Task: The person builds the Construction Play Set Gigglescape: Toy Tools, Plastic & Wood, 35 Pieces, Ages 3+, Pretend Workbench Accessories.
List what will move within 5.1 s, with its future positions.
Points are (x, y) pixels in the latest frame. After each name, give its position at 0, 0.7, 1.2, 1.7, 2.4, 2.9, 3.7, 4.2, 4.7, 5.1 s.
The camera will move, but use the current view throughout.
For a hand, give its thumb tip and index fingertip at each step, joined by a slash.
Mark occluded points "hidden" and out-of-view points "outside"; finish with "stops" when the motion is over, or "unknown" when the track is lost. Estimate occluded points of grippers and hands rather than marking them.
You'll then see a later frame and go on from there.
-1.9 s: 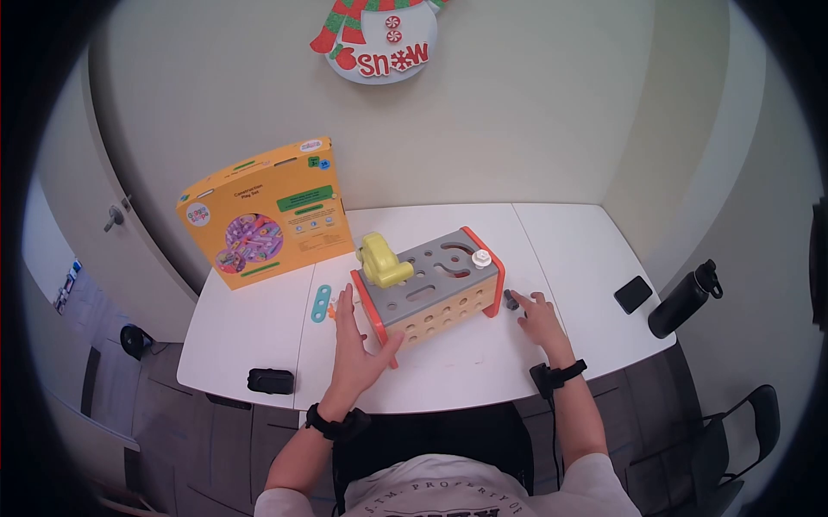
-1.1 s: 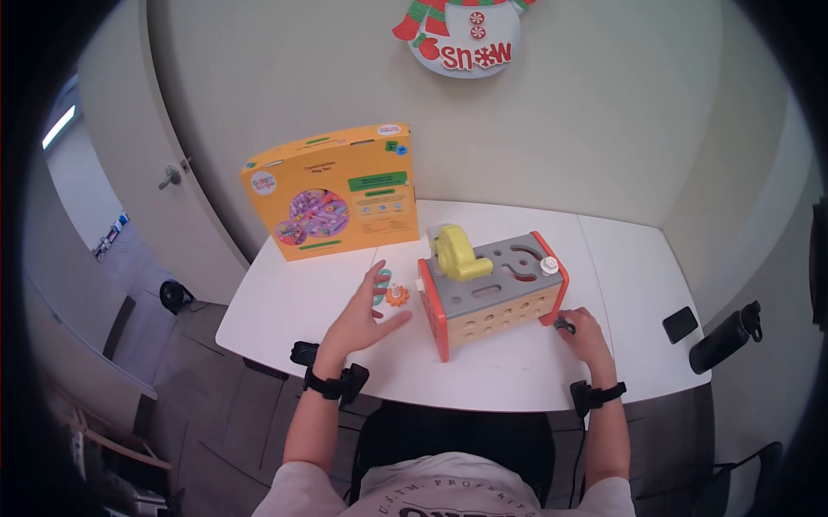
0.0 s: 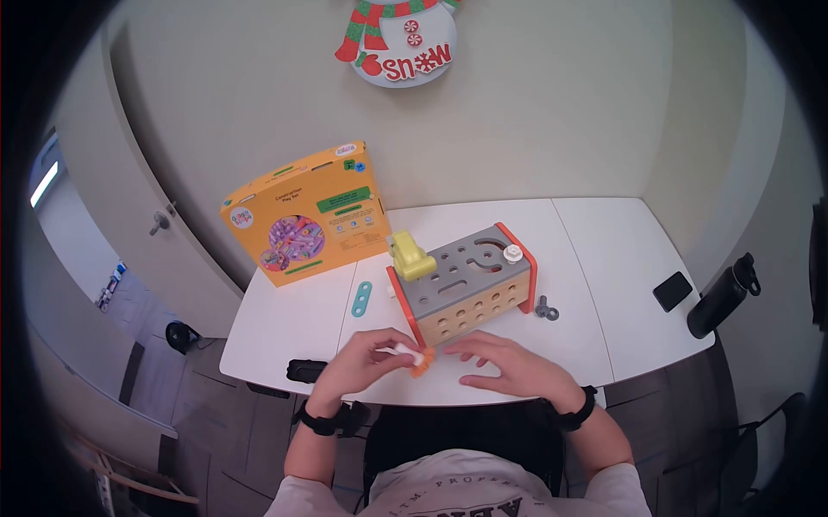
orange gear on white bolt: (420, 361) (443, 349) (455, 330) (445, 318) (437, 318) (421, 312) stops
gray toy bolt: (541, 308) (541, 308) (541, 308) (541, 308) (541, 308) (540, 309) (531, 315) (489, 314) (479, 302) (475, 299)
left hand: (410, 358)/(416, 349) (419, 345)/(419, 324) (418, 336)/(412, 311) (420, 336)/(412, 313) (419, 336)/(412, 314) (416, 335)/(408, 312) (409, 332)/(402, 309) (411, 330)/(397, 297) (420, 334)/(390, 301) (422, 334)/(392, 304)
right hand: (464, 379)/(451, 353) (464, 364)/(459, 344) (475, 342)/(471, 321) (469, 333)/(484, 310) (475, 334)/(484, 317) (550, 321)/(547, 302) (541, 322)/(534, 312) (513, 325)/(502, 313) (500, 307)/(512, 307) (495, 304)/(512, 313)

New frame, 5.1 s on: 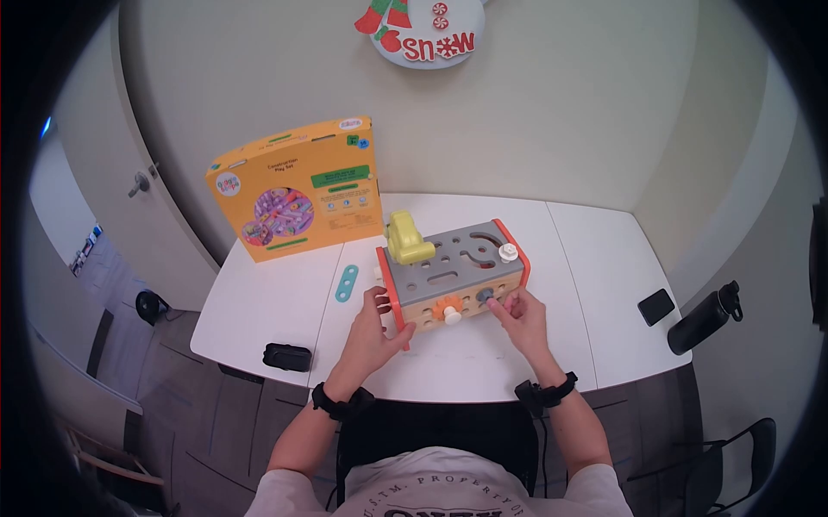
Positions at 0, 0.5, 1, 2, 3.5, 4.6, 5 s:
wooden toy workbench with gray top and red sides: (453, 275) (453, 273) (448, 271) (440, 273) stops
gray toy bolt: (485, 296) (482, 287) (482, 287) (482, 287) (467, 278) stops
left hand: (414, 326)/(384, 292) (412, 321)/(378, 269) (409, 316)/(375, 266) (395, 308)/(361, 262) (434, 298)/(472, 274) unknown
right hand: (490, 302)/(506, 312) (498, 311)/(511, 308) (521, 334)/(524, 322) (483, 288)/(463, 278) (469, 267)/(457, 256) stops

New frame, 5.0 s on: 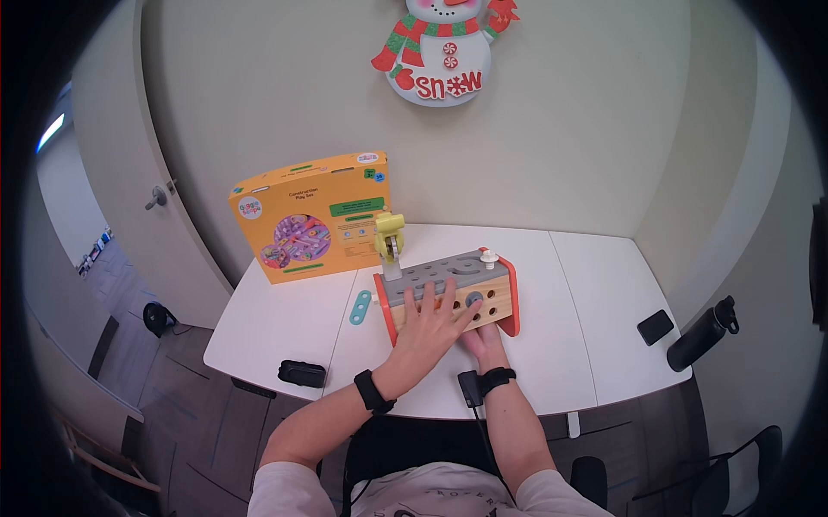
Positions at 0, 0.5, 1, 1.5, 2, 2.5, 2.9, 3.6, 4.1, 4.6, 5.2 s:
right hand: (475, 294)/(464, 283) (475, 290)/(459, 283) (479, 291)/(462, 282) (487, 292)/(468, 281) (478, 292)/(463, 283) (479, 293)/(464, 283) (477, 294)/(463, 284) (477, 291)/(460, 285) (481, 292)/(461, 285) (492, 293)/(467, 281) (496, 294)/(469, 279)

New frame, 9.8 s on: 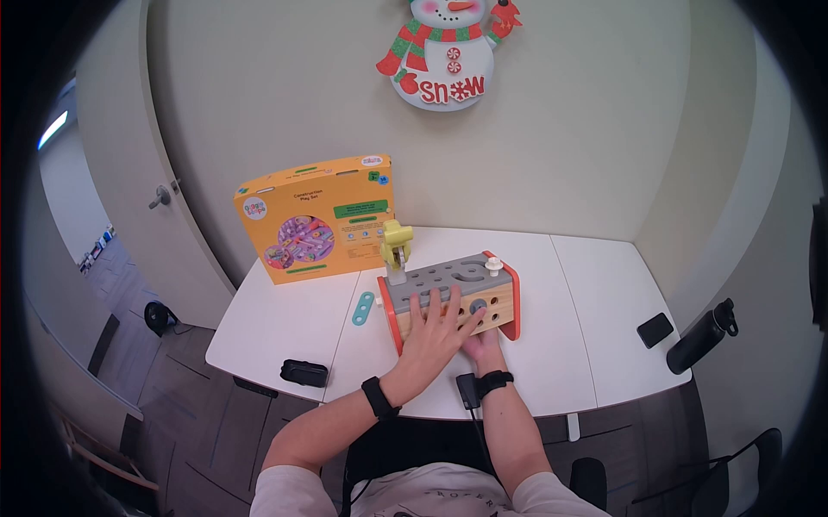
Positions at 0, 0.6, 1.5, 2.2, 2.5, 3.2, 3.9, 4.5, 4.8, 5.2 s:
gray toy bolt: (477, 306) (478, 307) (478, 308) (479, 311) (479, 312) (482, 314) (486, 320) (487, 315) (490, 307) (499, 302)

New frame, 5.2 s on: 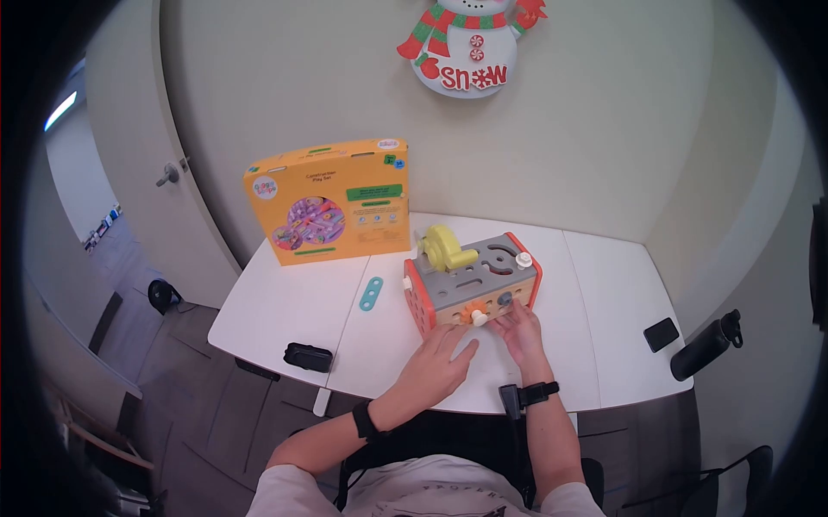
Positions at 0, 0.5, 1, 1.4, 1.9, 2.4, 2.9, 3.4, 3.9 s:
teal three-hole strip: (371, 293) (372, 290) (379, 293) (426, 289) (450, 286) (457, 289) stops
left hand: (461, 362)/(475, 339) (376, 312)/(370, 301) (373, 306)/(371, 297) (411, 303)/(419, 289) (433, 302)/(437, 271) (448, 319)/(410, 253) (455, 325)/(411, 260) (403, 379)/(408, 363) (296, 364)/(310, 333)
right hand: (516, 298)/(507, 298) (519, 321)/(519, 312) (514, 341)/(513, 325) (511, 344)/(509, 326) (512, 343)/(511, 326) (510, 346)/(508, 330) (507, 350)/(505, 334) (505, 355)/(502, 344) (502, 362)/(498, 350)

